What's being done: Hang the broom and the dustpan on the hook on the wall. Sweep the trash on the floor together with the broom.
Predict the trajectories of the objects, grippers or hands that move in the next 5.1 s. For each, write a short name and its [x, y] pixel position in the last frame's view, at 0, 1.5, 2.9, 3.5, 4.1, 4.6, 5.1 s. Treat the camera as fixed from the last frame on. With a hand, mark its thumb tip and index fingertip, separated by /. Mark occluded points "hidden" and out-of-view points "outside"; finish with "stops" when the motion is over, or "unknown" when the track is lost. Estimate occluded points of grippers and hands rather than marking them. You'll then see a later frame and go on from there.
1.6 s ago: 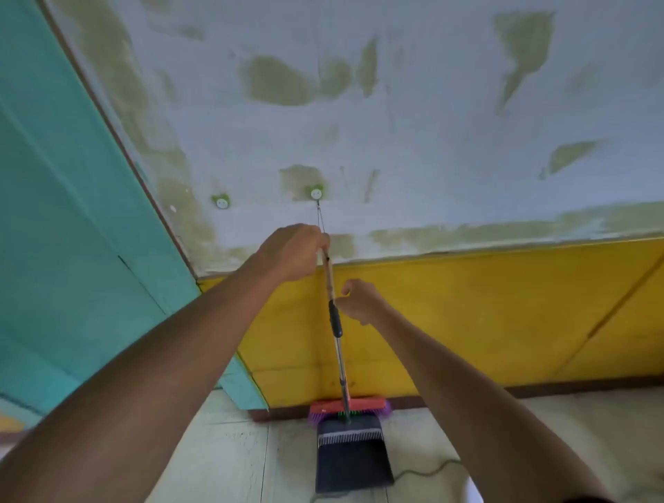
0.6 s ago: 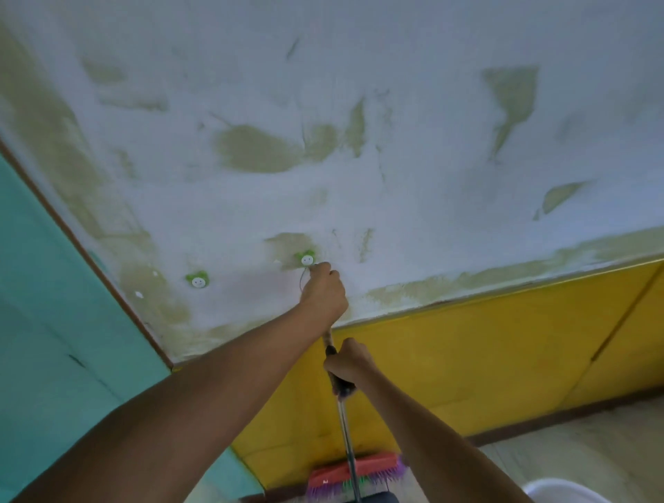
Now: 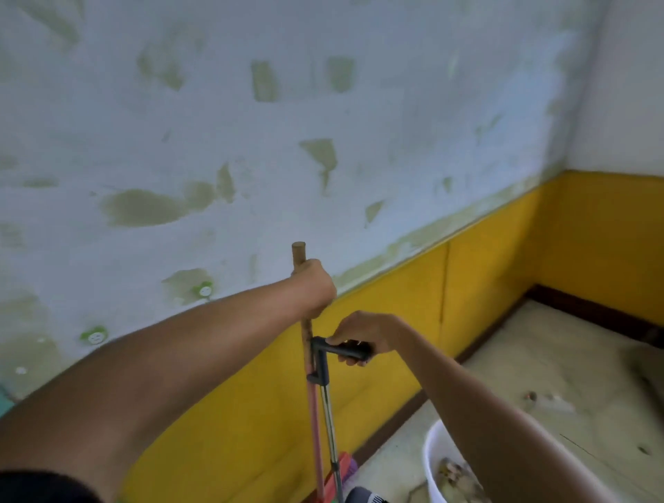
red broom with wooden handle: [313, 399] hidden hidden hidden hidden hidden outside

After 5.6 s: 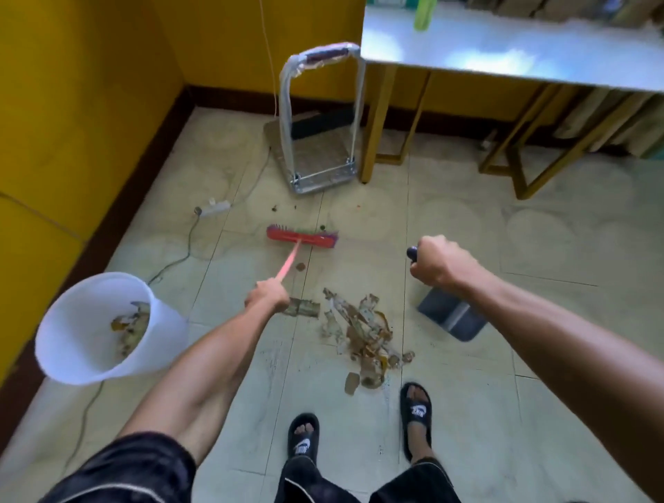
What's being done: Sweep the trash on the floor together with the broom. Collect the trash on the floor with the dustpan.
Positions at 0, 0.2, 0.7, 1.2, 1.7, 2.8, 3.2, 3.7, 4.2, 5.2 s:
red broom with wooden handle: [290, 259] [310, 268] [382, 318] [348, 326] [391, 242] [407, 326] [457, 287] [522, 297] [485, 302] [540, 228]
dark long-handled dustpan: [454, 313] [467, 270] [492, 273] [488, 294] [520, 232] [490, 221] [473, 198] [519, 192] [507, 205] [526, 201]
pile of paper scraps and peels: [363, 337] [363, 337] [383, 334] [365, 338] [365, 338] [365, 338] [423, 301] [446, 299] [446, 299] [483, 255]
left hand: [278, 293]/[268, 294] [305, 302]/[296, 301] [374, 356]/[366, 365] [355, 377]/[346, 377] [409, 272]/[399, 278] [445, 342]/[428, 353] [502, 291]/[486, 306] [556, 310]/[570, 320] [517, 297]/[513, 309] [571, 222]/[571, 234]
right hand: [414, 260]/[415, 263] [421, 250]/[423, 254] [449, 260]/[443, 265] [459, 269]/[468, 275] [475, 223]/[485, 221] [454, 230]/[461, 226] [449, 207]/[453, 200] [498, 203]/[494, 197] [477, 196]/[488, 180] [494, 208]/[501, 191]

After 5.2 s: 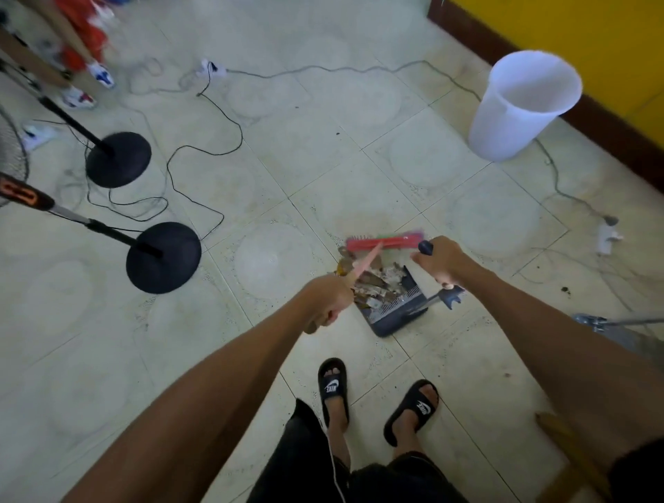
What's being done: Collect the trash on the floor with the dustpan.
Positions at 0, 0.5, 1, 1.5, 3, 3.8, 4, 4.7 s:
red broom with wooden handle: [365, 261] [334, 266] [360, 276] [376, 200] [378, 247] [396, 312] [419, 285] [421, 298]
dark long-handled dustpan: [394, 303] [390, 313] [390, 322] [402, 317] [394, 334] [417, 341] [415, 343] [439, 350]
pile of paper scraps and peels: [373, 280] [365, 295] [371, 300] [383, 295] [380, 309] [401, 317] [393, 317] [432, 326]
left hand: [343, 297]/[331, 303] [325, 312]/[314, 299] [330, 284]/[335, 291] [363, 234]/[364, 216] [338, 267]/[341, 269] [379, 352]/[370, 341] [387, 293]/[388, 299] [395, 346]/[419, 313]
right hand: [416, 257]/[429, 264] [414, 266]/[436, 276] [416, 276]/[437, 284] [452, 290]/[474, 305] [439, 301]/[460, 308] [441, 285]/[462, 296] [450, 301]/[467, 314] [489, 321]/[500, 337]

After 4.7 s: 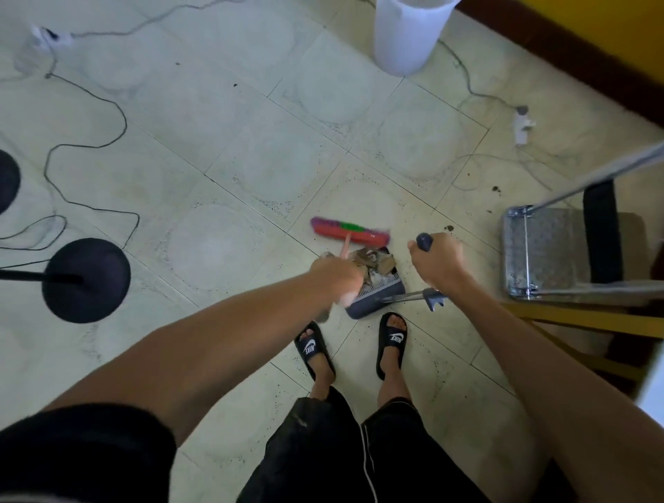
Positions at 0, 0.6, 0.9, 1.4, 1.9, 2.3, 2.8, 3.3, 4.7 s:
red broom with wooden handle: [347, 245] [350, 207] [348, 174] [377, 266] [331, 282] [275, 258] [317, 309] [285, 273] outside
dark long-handled dustpan: [376, 290] [372, 291] [373, 286] [389, 281] [350, 294] [335, 303] [344, 302] [345, 306] outside
pile of paper scraps and peels: [373, 265] [358, 271] [359, 267] [345, 268] [343, 279] [325, 288] [328, 291] [332, 292] outside
left hand: [332, 301]/[350, 260] [309, 203]/[304, 221] [320, 212]/[330, 191] [362, 319]/[383, 255] [311, 330]/[317, 307] [264, 315]/[265, 299] [330, 370]/[333, 367] [268, 326]/[269, 331] outside
right hand: [416, 246]/[426, 260] [405, 238]/[415, 254] [401, 236]/[413, 252] [408, 224]/[415, 240] [389, 255]/[404, 269] [377, 257]/[395, 269] [374, 250]/[393, 260] [383, 253]/[401, 261] outside

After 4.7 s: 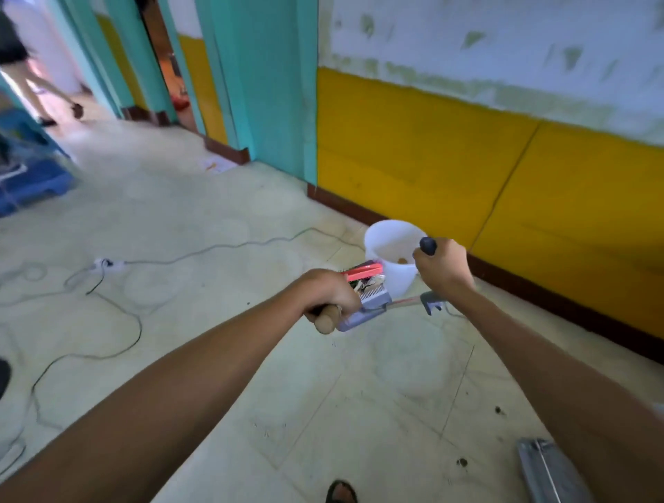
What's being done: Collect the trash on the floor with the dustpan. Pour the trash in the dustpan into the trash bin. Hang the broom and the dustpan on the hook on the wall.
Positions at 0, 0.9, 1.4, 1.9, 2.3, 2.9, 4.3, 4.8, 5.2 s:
red broom with wooden handle: [355, 277] [360, 136] [371, 115] [371, 133] [367, 131] [374, 113] [318, 12] outside outside
dark long-handled dustpan: [368, 303] [411, 162] [407, 157] [392, 165] [397, 164] [409, 148] [337, 49] [335, 20] [327, 13]
pile of paper scraps and peels: [368, 286] [402, 176] [402, 176] [384, 196] [384, 196] [384, 196] hidden hidden hidden
left hand: [338, 312]/[338, 313] [338, 144]/[335, 144] [354, 125]/[350, 125] [359, 147]/[356, 149] [355, 148]/[358, 149] [367, 131]/[366, 132] outside outside outside
right hand: [424, 255]/[434, 262] [425, 163]/[427, 160] [427, 164]/[429, 161] [414, 168]/[413, 171] [418, 157]/[418, 159] [431, 131]/[433, 134] outside outside outside

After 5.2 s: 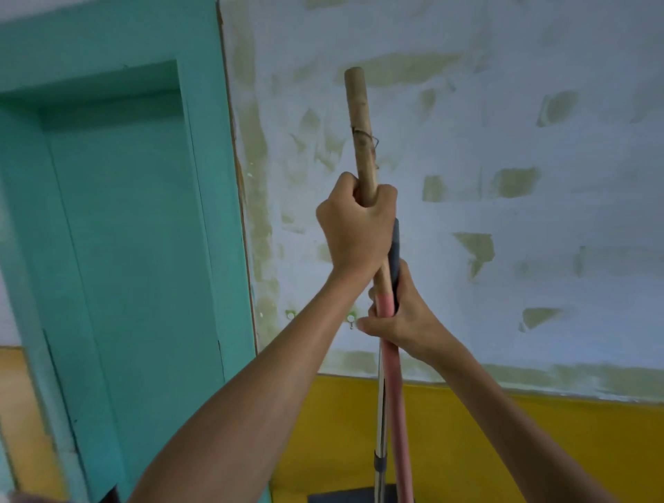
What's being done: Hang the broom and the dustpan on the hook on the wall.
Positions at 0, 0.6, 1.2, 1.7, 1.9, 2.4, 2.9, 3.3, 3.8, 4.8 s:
red broom with wooden handle: [389, 337] [365, 333] [383, 359] [391, 378] [384, 385] [374, 395] [349, 390] [340, 375] [347, 378] [342, 396]
dark long-handled dustpan: [381, 425] [366, 463] [376, 438] [383, 422] [380, 435] [361, 434] [336, 431] [331, 427] [343, 407] [326, 458]
left hand: [381, 192]/[365, 210] [375, 209]/[362, 223] [373, 228]/[397, 221] [375, 201]/[377, 214] [379, 208]/[383, 219] [368, 242]/[371, 250] [345, 263]/[350, 269] [345, 297]/[344, 285] [349, 324]/[336, 318] [347, 341]/[342, 341]
right hand: [358, 321]/[370, 273] [341, 306]/[348, 282] [365, 341]/[368, 347] [369, 378]/[371, 369] [363, 385]/[364, 375] [372, 291]/[370, 286] [357, 289]/[352, 291] [355, 294]/[351, 296] [357, 325]/[352, 328] [357, 348]/[354, 361]

